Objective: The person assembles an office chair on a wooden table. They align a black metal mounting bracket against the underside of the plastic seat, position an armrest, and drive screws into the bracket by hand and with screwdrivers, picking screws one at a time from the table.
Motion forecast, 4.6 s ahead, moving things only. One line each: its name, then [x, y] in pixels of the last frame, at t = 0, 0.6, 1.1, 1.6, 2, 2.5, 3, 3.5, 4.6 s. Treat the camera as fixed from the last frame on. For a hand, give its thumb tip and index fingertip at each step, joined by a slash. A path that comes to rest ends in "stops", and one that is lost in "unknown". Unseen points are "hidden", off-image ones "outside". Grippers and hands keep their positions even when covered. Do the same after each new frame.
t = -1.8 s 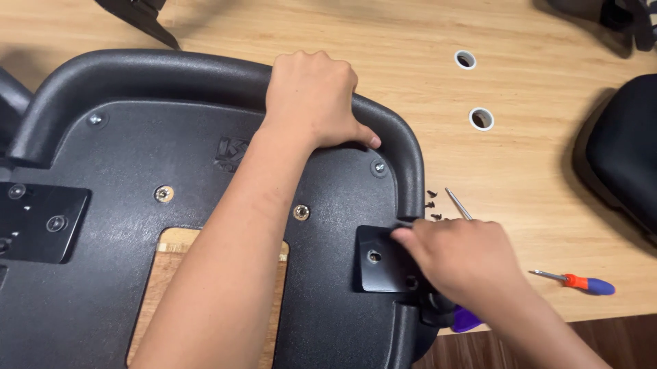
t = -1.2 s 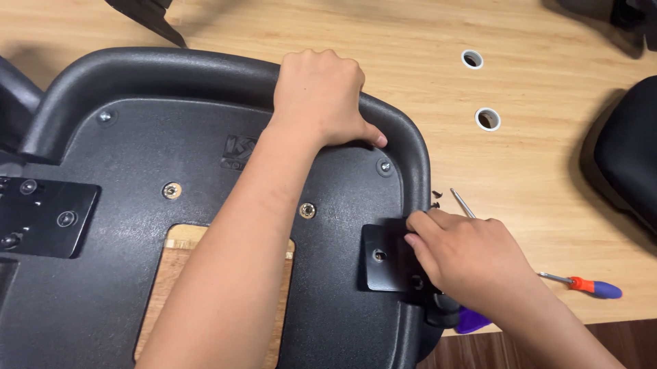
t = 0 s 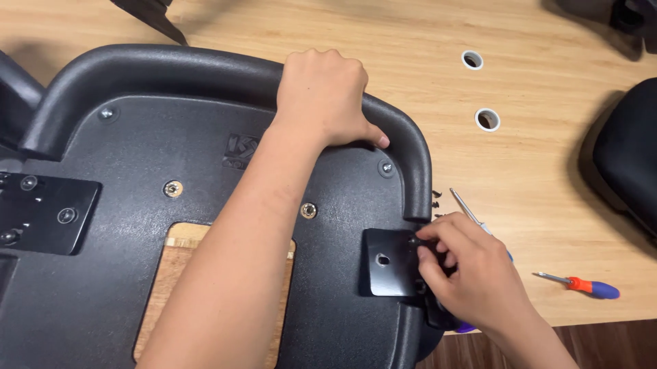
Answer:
armrest with black metal bracket: [406, 263] [411, 266] [420, 267] [411, 267] [455, 274] [415, 269] [403, 269] stops
right hand: [420, 252]/[425, 239] [430, 267]/[426, 242] [435, 275]/[432, 243] [421, 253]/[428, 240] [461, 254]/[451, 247] [423, 252]/[419, 240] [418, 251]/[412, 236] [410, 248]/[414, 234] [406, 243]/[420, 241]

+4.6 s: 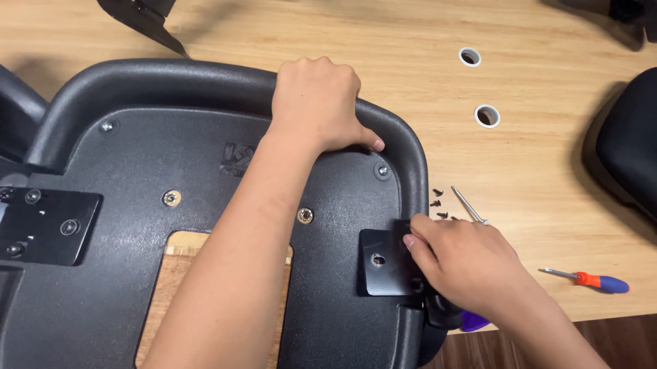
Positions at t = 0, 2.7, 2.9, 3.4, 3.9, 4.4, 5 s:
black plastic chair seat: [208, 244] [200, 263] [203, 253] [210, 250] [213, 249] [219, 250] [219, 251]
armrest with black metal bracket: [401, 263] [399, 282] [399, 282] [416, 266] [410, 268] [422, 262] [416, 258]
black bolt with washer: hidden [402, 256] [402, 256] [420, 237] hidden hidden hidden
left hand: [378, 152]/[338, 110] [363, 158]/[325, 105] [370, 155]/[332, 108] [380, 145]/[339, 100] [381, 143]/[342, 99] [382, 139]/[341, 99] [382, 135]/[342, 91]

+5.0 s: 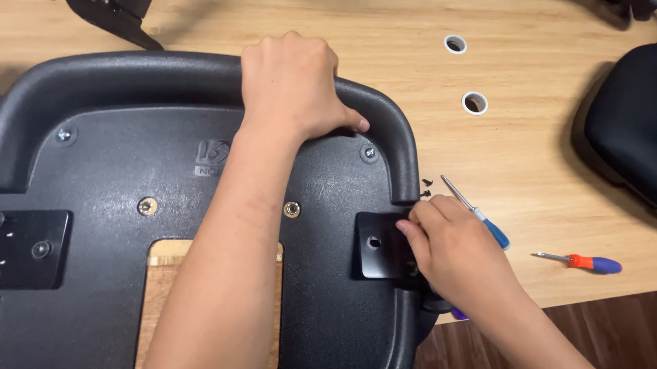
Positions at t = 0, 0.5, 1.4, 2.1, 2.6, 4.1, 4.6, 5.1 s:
black plastic chair seat: [203, 251] [200, 251] [201, 251] [196, 250] [197, 251] [169, 267] stops
armrest with black metal bracket: [398, 247] [398, 251] [395, 247] [396, 249] [395, 247] [375, 284] stops
black bolt with washer: [434, 203] [434, 203] [434, 203] [434, 203] [434, 203] [434, 203] [419, 215] [355, 222]
left hand: [360, 129]/[318, 88] [357, 130]/[316, 90] [357, 131]/[317, 91] [356, 131]/[316, 91] [353, 129]/[317, 84] [343, 166]/[310, 107] [340, 165]/[301, 113] [339, 168]/[301, 115]
right hand: [402, 224]/[414, 224] [398, 224]/[416, 229] [393, 220]/[411, 223] [419, 206]/[430, 213] [398, 239]/[394, 202] [438, 214]/[433, 195] [417, 221]/[420, 214] [386, 244]/[387, 231]

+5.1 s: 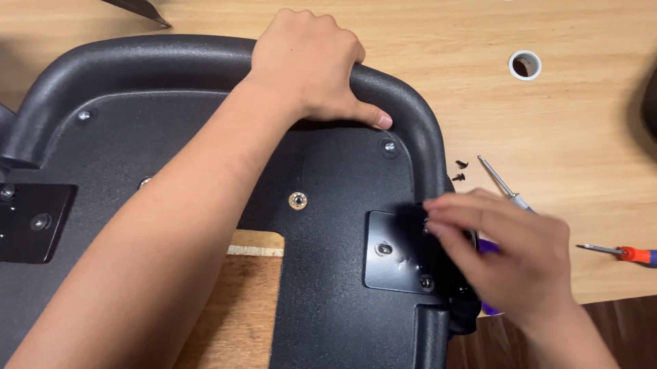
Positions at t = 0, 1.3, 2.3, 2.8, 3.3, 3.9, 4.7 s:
black plastic chair seat: [207, 242] [214, 233] stops
black bolt with washer: [427, 217] [387, 247] [389, 250] hidden hidden hidden [394, 246]
right hand: [436, 223]/[439, 208] [403, 261]/[389, 246] [382, 265]/[395, 241] [381, 262]/[397, 244] [375, 257]/[422, 250] [381, 250]/[413, 248] [396, 239]/[431, 241]

